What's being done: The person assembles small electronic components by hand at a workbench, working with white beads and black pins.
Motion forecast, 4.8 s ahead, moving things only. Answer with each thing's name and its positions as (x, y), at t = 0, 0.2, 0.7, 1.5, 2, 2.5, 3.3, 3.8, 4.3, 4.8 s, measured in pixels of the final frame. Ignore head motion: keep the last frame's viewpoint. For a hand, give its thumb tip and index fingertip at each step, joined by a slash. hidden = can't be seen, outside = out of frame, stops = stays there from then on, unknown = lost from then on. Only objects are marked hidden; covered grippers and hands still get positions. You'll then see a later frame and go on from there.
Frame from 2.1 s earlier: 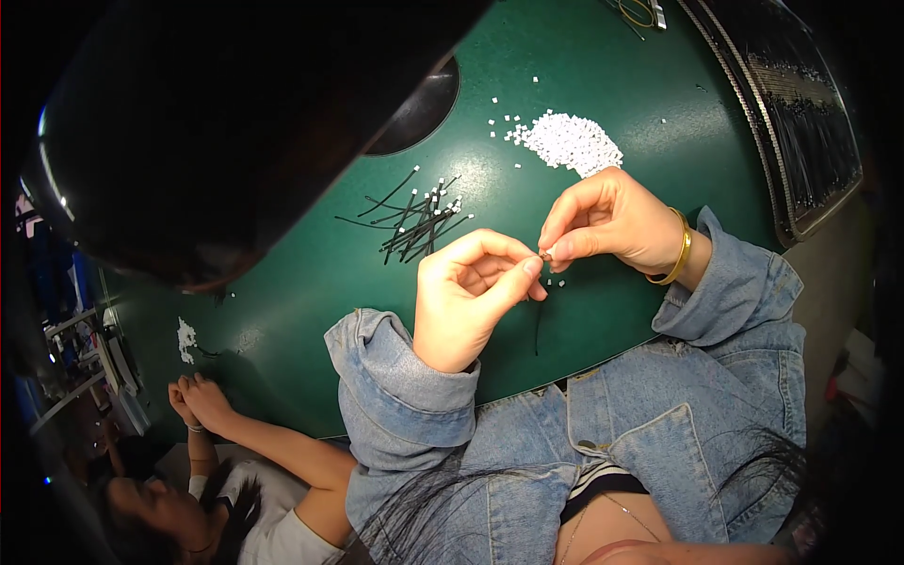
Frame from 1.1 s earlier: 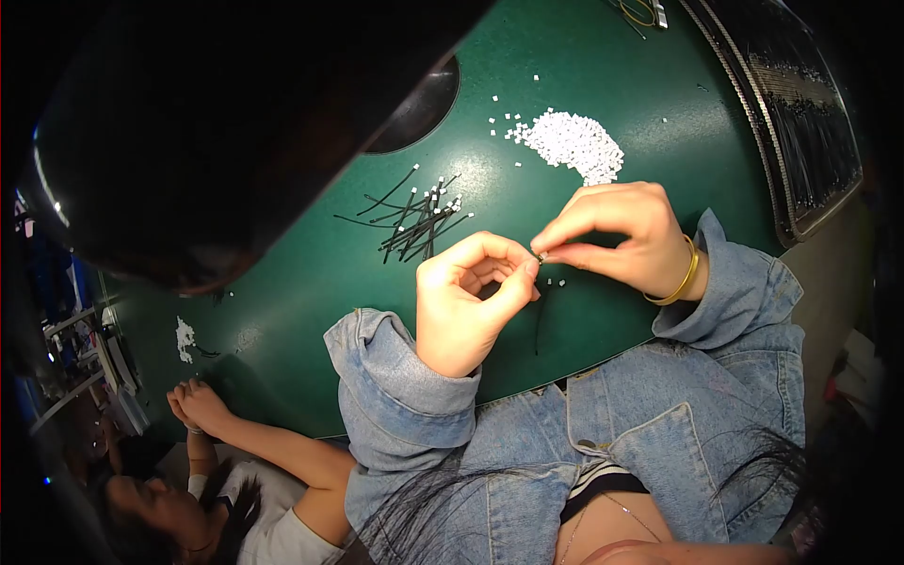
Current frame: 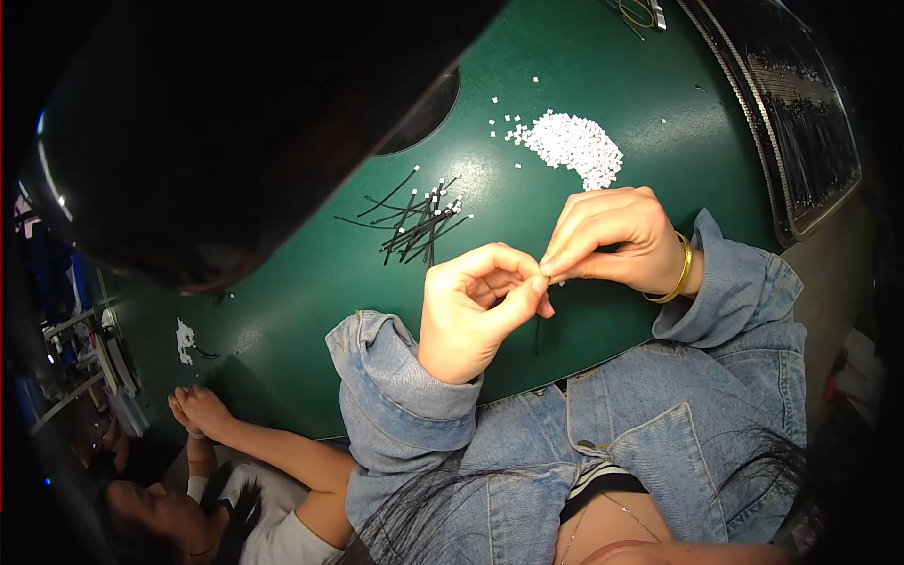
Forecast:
short black wire: hidden hidden hidden hidden (487, 252) (513, 255) (528, 265) (530, 265) (533, 269) (535, 273)
small white connector: hidden hidden hidden (505, 190) (512, 190) (533, 228) (536, 265) (539, 261) (540, 266) (541, 271)
left hand: (541, 281)/(542, 277) (528, 270)/(530, 267) (531, 276)/(532, 270) (497, 274)/(502, 268) (486, 266)/(489, 245) (508, 261)/(510, 258) (527, 269)/(525, 264) (528, 272)/(526, 267) unknown
right hand: (562, 277)/(555, 269) (550, 271)/(550, 262) (556, 268)/(542, 255) (534, 196)/(528, 182) (532, 191)/(531, 182) (542, 231)/(536, 223) (551, 269)/(543, 259) (551, 265)/(546, 254) unknown

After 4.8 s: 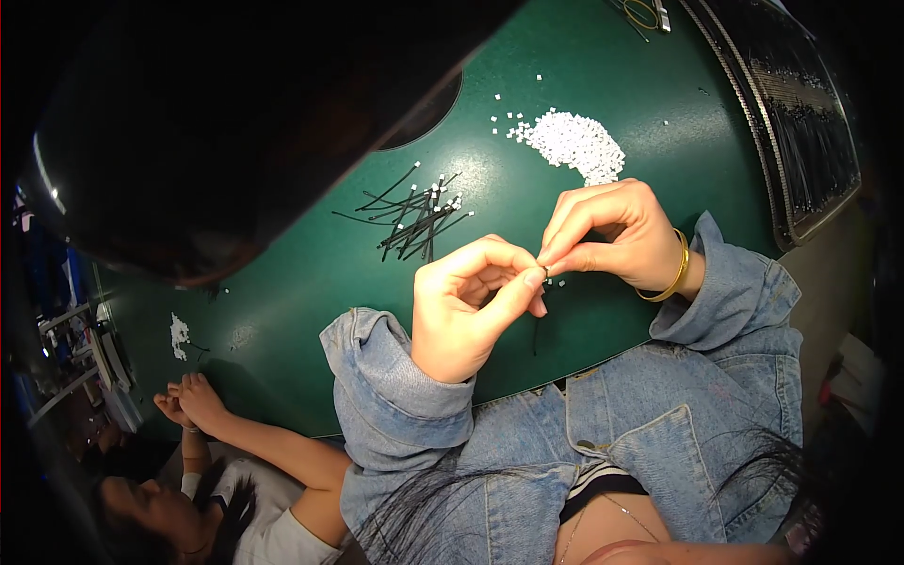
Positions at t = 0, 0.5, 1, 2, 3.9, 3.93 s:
short black wire: hidden hidden (506, 281) (532, 279) hidden hidden
small white connector: hidden hidden (535, 168) (540, 275) hidden hidden
left hand: (535, 271)/(538, 271) (458, 231)/(455, 213) (494, 285)/(500, 271) (526, 284)/(528, 283) (497, 291)/(500, 285) (498, 290)/(501, 284)
right hand: (556, 270)/(555, 263) (542, 169)/(527, 143) (555, 173)/(558, 170) (546, 278)/(542, 272) (531, 185)/(517, 162) (533, 187)/(521, 166)

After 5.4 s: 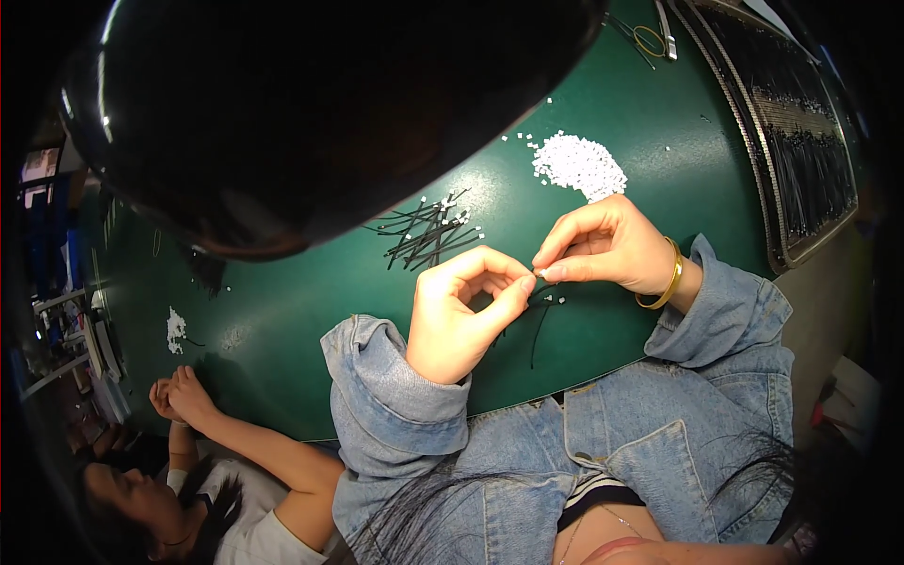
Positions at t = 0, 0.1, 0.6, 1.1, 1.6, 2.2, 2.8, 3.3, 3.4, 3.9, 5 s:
short black wire: (531, 277) (532, 278) (534, 275) (542, 285) (550, 301) (449, 263) hidden hidden hidden hidden hidden
small white connector: (541, 273) (544, 272) (540, 274) (546, 283) (554, 299) (481, 242) hidden hidden hidden hidden hidden
small white connector: hidden hidden hidden hidden hidden hidden (543, 190) (541, 265) (541, 270) (545, 281) (541, 296)
left hand: (527, 284)/(525, 280) (528, 285)/(526, 281) (534, 281)/(533, 280) (540, 289)/(543, 285) (546, 306)/(545, 302) (475, 263)/(469, 252) (513, 291)/(507, 291) (518, 286)/(521, 277) (521, 288)/(523, 282) (530, 289)/(525, 290) (536, 307)/(532, 298)
right hand: (554, 279)/(542, 264) (555, 279)/(542, 264) (555, 275)/(550, 268) (558, 281)/(551, 275) (560, 301)/(564, 290) (572, 240)/(569, 228) (561, 190)/(559, 179) (556, 268)/(546, 259) (556, 275)/(544, 262) (556, 288)/(547, 274) (551, 306)/(551, 293)

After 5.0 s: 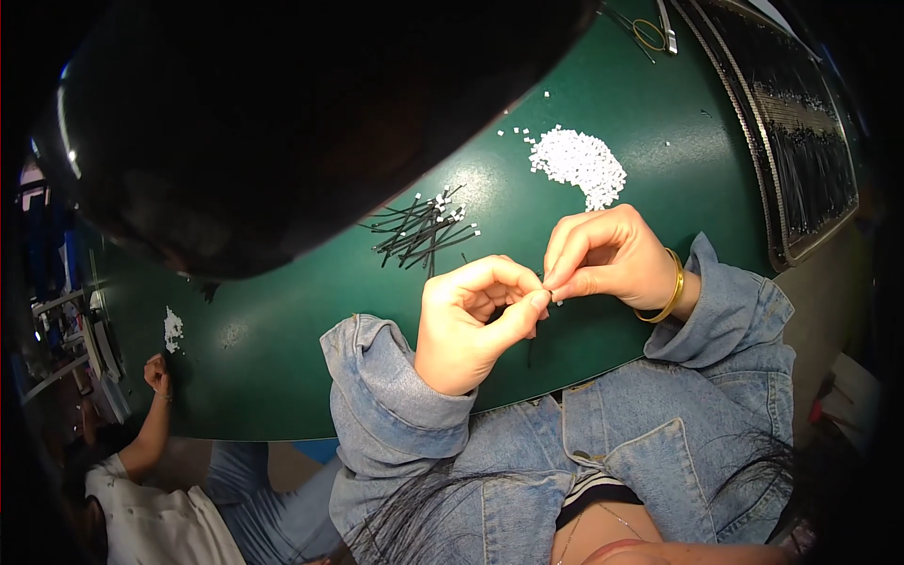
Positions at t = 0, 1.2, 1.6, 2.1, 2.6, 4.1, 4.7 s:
short black wire: hidden hidden hidden hidden hidden (518, 283) (549, 267)
small white connector: hidden (530, 186) (551, 255) (556, 267) hidden hidden hidden
small white connector: hidden hidden hidden hidden hidden (554, 179) (559, 256)
left hand: (545, 301)/(540, 291) (532, 283)/(525, 281) (533, 273)/(536, 261) (542, 275)/(542, 270) (547, 275)/(544, 270) (505, 292)/(513, 277) (539, 273)/(542, 262)
right hand: (560, 299)/(560, 287) (555, 187)/(549, 175) (558, 258)/(549, 250) (566, 272)/(557, 259) unknown

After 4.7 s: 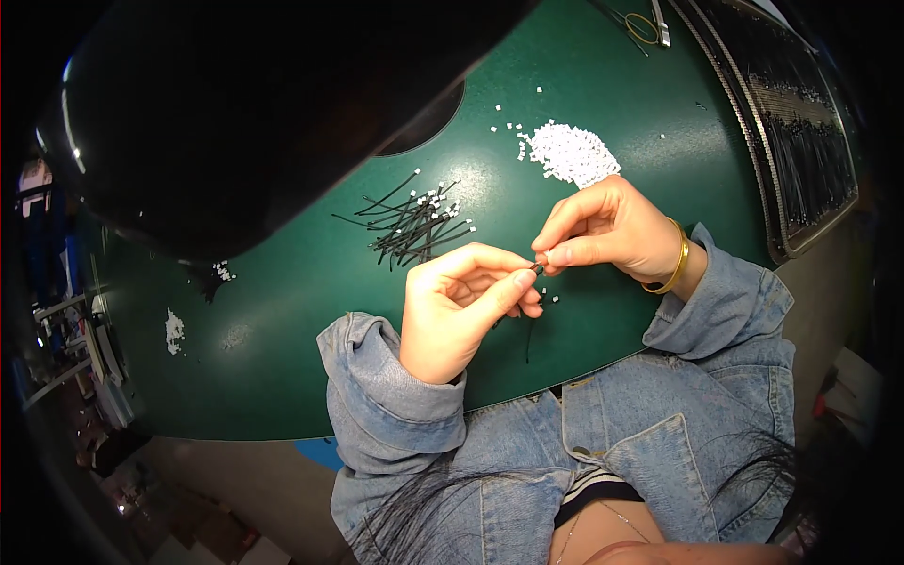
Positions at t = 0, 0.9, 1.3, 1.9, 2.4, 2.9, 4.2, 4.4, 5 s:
short black wire: (535, 268) (536, 278) (548, 283) hidden hidden hidden hidden hidden hidden
short black wire: hidden hidden hidden hidden (512, 270) (529, 264) (539, 281) (543, 286) hidden
small white connector: (545, 257) (542, 276) (552, 280) hidden hidden hidden hidden hidden hidden
small white connector: hidden hidden hidden hidden (539, 175) (543, 247) (545, 278) (547, 283) hidden
left hand: (525, 275)/(528, 264) (535, 285)/(532, 281) (544, 289)/(547, 282) (456, 276)/(463, 255) (511, 289)/(505, 278) (523, 274)/(523, 272) (535, 289)/(535, 283) (535, 290)/(535, 290) (448, 243)/(440, 225)
right hand: (555, 261)/(539, 250) (557, 281)/(554, 270) (562, 285)/(563, 276) (573, 184)/(565, 173) (559, 175)/(553, 164) (551, 248)/(546, 238) (557, 281)/(553, 271) (554, 286)/(555, 278) (568, 199)/(564, 188)

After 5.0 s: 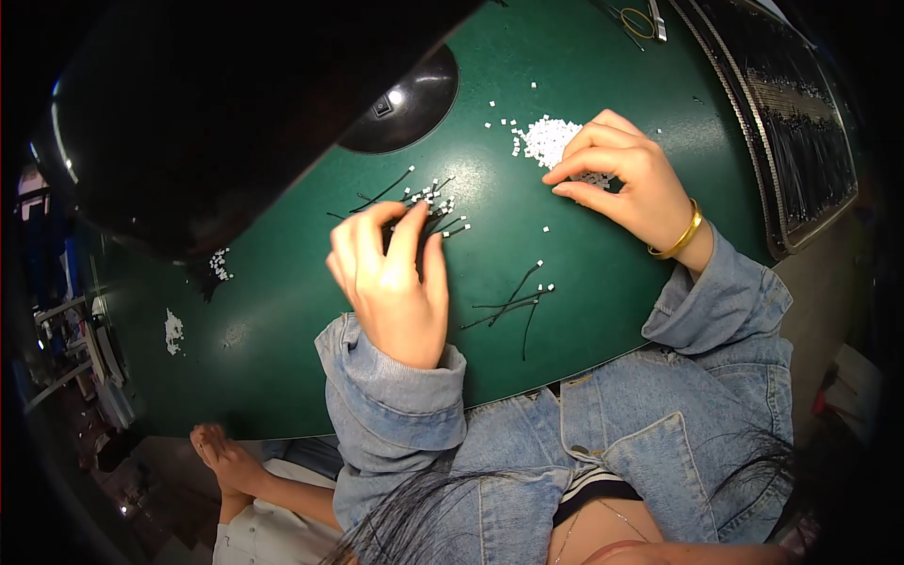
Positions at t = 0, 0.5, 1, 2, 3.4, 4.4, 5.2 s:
bunch of black wires with white connectors: (422, 220) (422, 220) (422, 220) (422, 220) (422, 220) (393, 265) (408, 263)
short black wire: (497, 307) (511, 293) (526, 278) (535, 277) hidden hidden hidden
small white connector: (545, 229) (545, 229) (545, 254) (540, 277) hidden hidden hidden
left hand: (445, 241)/(437, 223) (515, 313)/(519, 304) (521, 281)/(524, 275) (529, 283)/(530, 282) (418, 280)/(409, 262) (408, 254)/(381, 216) (422, 254)/(414, 250)
right hand: (565, 195)/(561, 184) (567, 217)/(561, 209) (554, 254)/(546, 246) (558, 277)/(548, 270) (541, 297)/(526, 278) (436, 254)/(400, 217) (449, 239)/(439, 227)

